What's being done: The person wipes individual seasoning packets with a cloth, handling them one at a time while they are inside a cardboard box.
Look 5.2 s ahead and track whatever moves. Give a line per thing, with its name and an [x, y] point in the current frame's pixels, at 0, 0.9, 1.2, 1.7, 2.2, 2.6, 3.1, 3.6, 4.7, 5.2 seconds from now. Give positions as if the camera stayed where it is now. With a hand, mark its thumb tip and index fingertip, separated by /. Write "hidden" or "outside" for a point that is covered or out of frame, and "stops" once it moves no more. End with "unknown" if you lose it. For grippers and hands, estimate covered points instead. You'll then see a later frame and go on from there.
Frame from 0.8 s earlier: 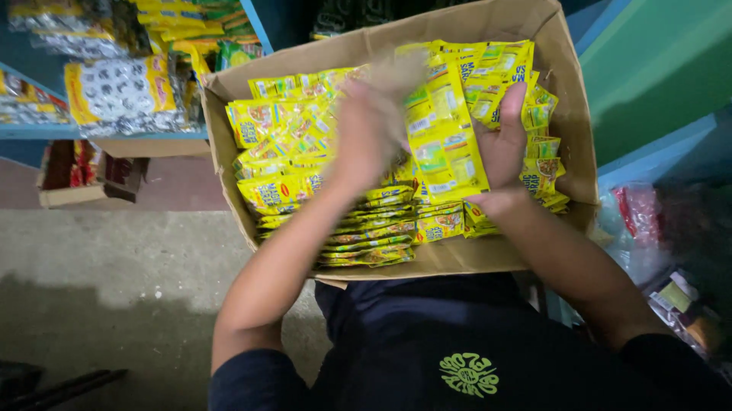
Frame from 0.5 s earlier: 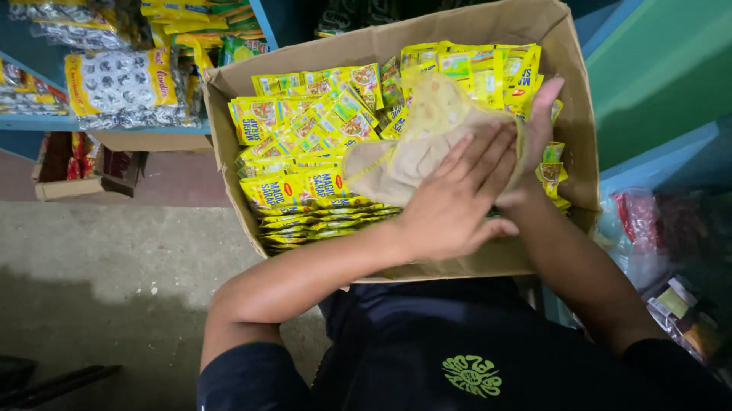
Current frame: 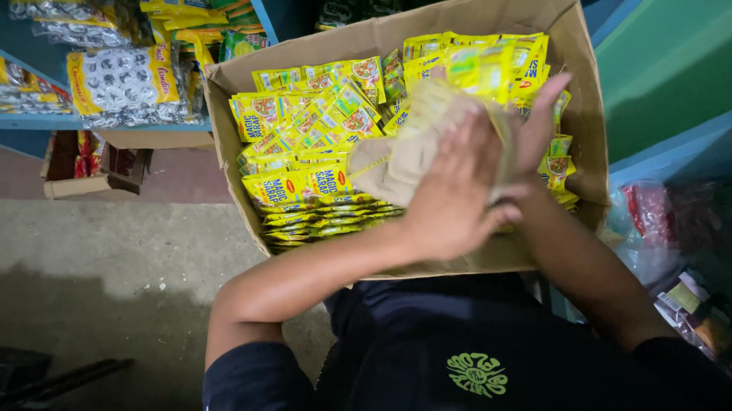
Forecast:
beige wiping cloth: [423, 143] [425, 124] [423, 119] [430, 91] [443, 104] [440, 106] [429, 100] [424, 104] [413, 91] [411, 87]
strip of yellow seasoning packets: [478, 80] [492, 90] [477, 118] [445, 155] [487, 105] [490, 101] [481, 108] [469, 122] [463, 126] [453, 144]
left hand: [515, 205]/[495, 128] [491, 156]/[476, 87] [482, 149]/[460, 78] [456, 108]/[431, 45] [484, 153]/[469, 79] [500, 198]/[485, 113] [491, 173]/[463, 97] [479, 151]/[446, 80] [469, 130]/[433, 76] [471, 122]/[432, 62]
right hand: [538, 92]/[531, 74] [545, 103]/[464, 98] [521, 112]/[519, 84] [515, 122]/[457, 90] [546, 110]/[487, 84] [557, 92]/[500, 73] [551, 94]/[484, 63] [535, 103]/[459, 88] [535, 105]/[471, 73] [514, 109]/[479, 80]

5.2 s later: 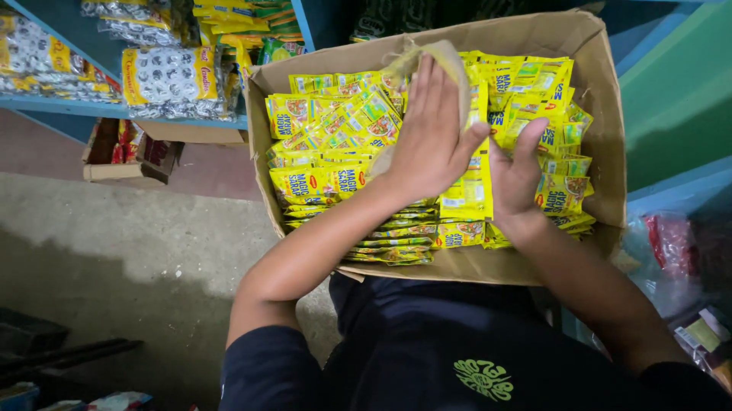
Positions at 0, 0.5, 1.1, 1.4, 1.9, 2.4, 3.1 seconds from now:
beige wiping cloth: [435, 97] [442, 91] [424, 85] [408, 144] [446, 156] [431, 167] [429, 177]
strip of yellow seasoning packets: [472, 154] [477, 156] [469, 146] [494, 130] [533, 78] [538, 43] [528, 22]
left hand: [492, 134]/[457, 75] [501, 131]/[472, 73] [458, 99]/[447, 69] [399, 110]/[386, 53] [448, 137]/[462, 69] [426, 140]/[471, 95] [437, 123]/[447, 80]
right hand: [536, 124]/[502, 94] [544, 123]/[500, 120] [523, 124]/[448, 102] [634, 104]/[474, 78] outside outside [679, 44]/outside

